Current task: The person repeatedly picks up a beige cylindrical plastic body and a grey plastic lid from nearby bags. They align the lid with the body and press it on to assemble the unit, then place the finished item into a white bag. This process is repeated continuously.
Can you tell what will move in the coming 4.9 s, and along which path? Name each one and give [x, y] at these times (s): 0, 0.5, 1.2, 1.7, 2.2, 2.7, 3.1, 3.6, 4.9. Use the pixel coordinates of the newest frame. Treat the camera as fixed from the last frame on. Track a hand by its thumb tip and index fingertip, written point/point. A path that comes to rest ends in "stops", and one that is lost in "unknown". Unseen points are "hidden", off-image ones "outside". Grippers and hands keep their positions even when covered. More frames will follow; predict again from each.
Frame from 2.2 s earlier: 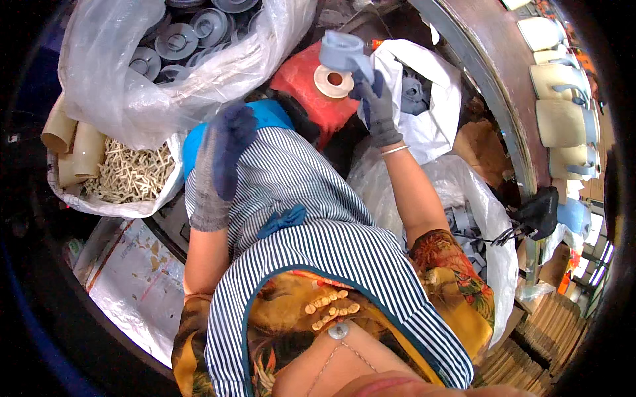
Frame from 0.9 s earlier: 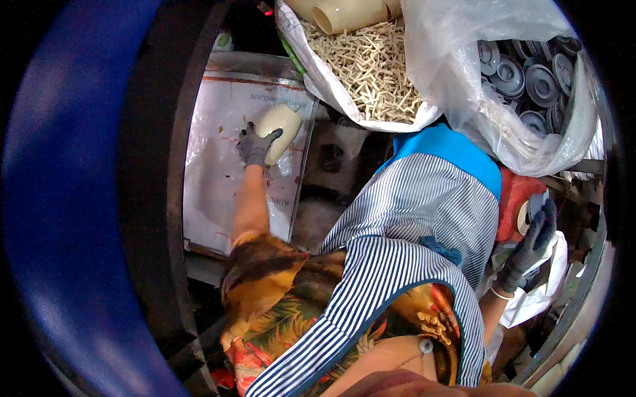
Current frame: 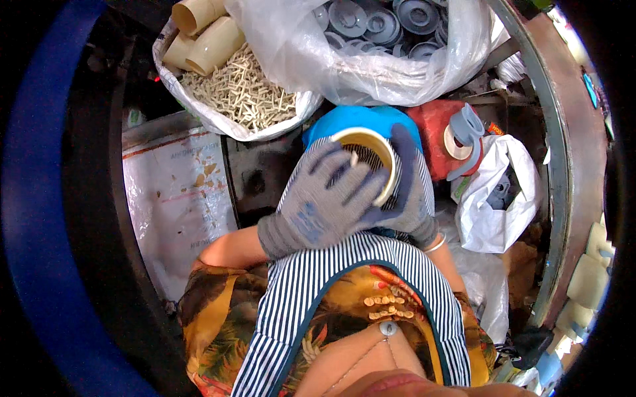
beige plastic jug body: [364, 164] [338, 182] [348, 165] [372, 179] [373, 177] [374, 176] [371, 180] [454, 146] [361, 103]
grey jug collar with handle: [467, 129] [467, 129] [467, 129] [467, 105] [401, 118] [392, 120] [381, 129] [463, 79] [272, 114]
cream tape roll: [456, 143] [456, 143] [456, 143] [456, 143] [456, 143] [456, 143] [463, 140] [478, 184] [457, 152]
left hand: [370, 213]/[380, 175] [251, 95]/[281, 134] [311, 114]/[336, 95] [382, 122]/[388, 117] [376, 123]/[381, 105] [389, 109]/[386, 107] [383, 126]/[375, 115] [450, 121]/[452, 62] [276, 108]/[270, 78]
right hand: [359, 221]/[389, 136] [345, 230]/[364, 146] [435, 202]/[436, 156] [510, 132]/[496, 119] [434, 119]/[424, 125] [428, 121]/[419, 117] [440, 137]/[444, 124] [490, 176]/[496, 170] [457, 128]/[466, 112]

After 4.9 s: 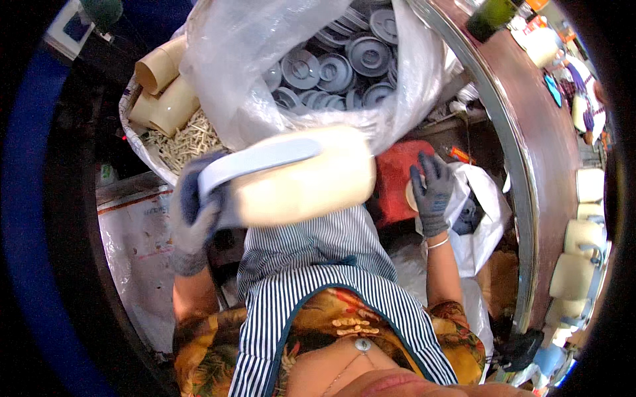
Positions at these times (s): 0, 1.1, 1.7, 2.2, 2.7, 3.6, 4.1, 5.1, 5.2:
beige plastic jug body: [303, 181] [267, 209] [274, 224] [292, 247] [337, 266] hidden hidden hidden hidden
grey jug collar with handle: [227, 194] [209, 235] [209, 251] [217, 246] [300, 325] hidden hidden hidden hidden
round grey plastic lid: hidden [357, 206] [357, 202] [358, 244] hidden hidden hidden hidden hidden
left hand: [225, 197]/[219, 166] [199, 219]/[197, 204] [201, 229]/[210, 219] [211, 208]/[230, 207] [290, 314]/[286, 277] [441, 254]/[459, 242] [396, 227]/[397, 213] [382, 202]/[374, 185] [379, 199]/[370, 180]
right hand: [411, 172]/[419, 155] [367, 220]/[370, 190] [359, 209]/[366, 179] [353, 249]/[359, 216] [424, 209]/[411, 188] [520, 134]/[518, 118] [375, 135]/[380, 122] [364, 145]/[364, 136] [364, 148]/[365, 138]

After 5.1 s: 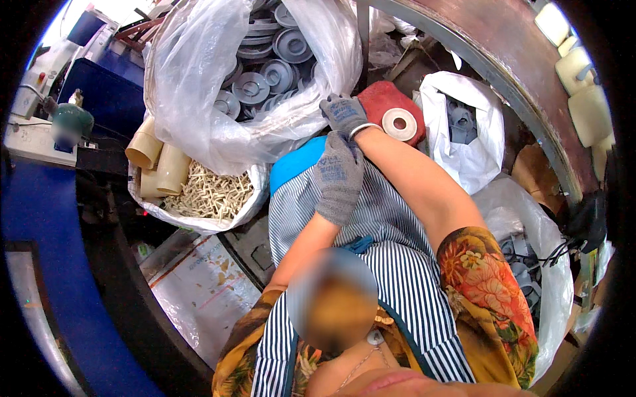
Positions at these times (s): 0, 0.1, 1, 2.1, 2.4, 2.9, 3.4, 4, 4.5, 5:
left hand: [356, 147]/[341, 136] [353, 146]/[337, 135] [360, 155]/[347, 140] [357, 169]/[346, 149] [350, 163]/[341, 137] [349, 161]/[358, 145] [338, 160]/[319, 147] [335, 169]/[326, 158] [347, 162]/[331, 144] [356, 182]/[352, 163]
right hand: [327, 114]/[324, 107] [328, 116]/[325, 109] [328, 134]/[325, 122] [325, 150]/[325, 143] [327, 148]/[323, 139] [327, 160]/[322, 152] [297, 128]/[294, 128] [314, 104]/[305, 105] [340, 66]/[332, 60] [330, 51]/[304, 46]

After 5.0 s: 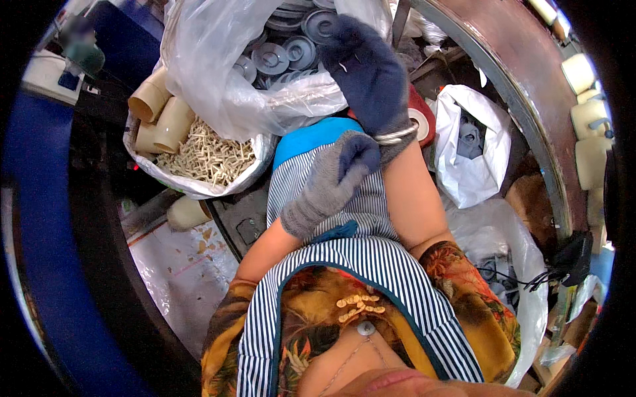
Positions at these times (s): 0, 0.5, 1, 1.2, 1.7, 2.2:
left hand: [372, 167]/[370, 147] [377, 136]/[380, 123] [342, 138]/[335, 131] [363, 155]/[354, 140] [418, 185]/[386, 125] [176, 202]/[171, 207]
right hand: [376, 35]/[352, 25] [329, 57]/[337, 53] [352, 53]/[337, 44] [403, 49]/[385, 29] [421, 100]/[399, 52] [334, 167]/[322, 154]

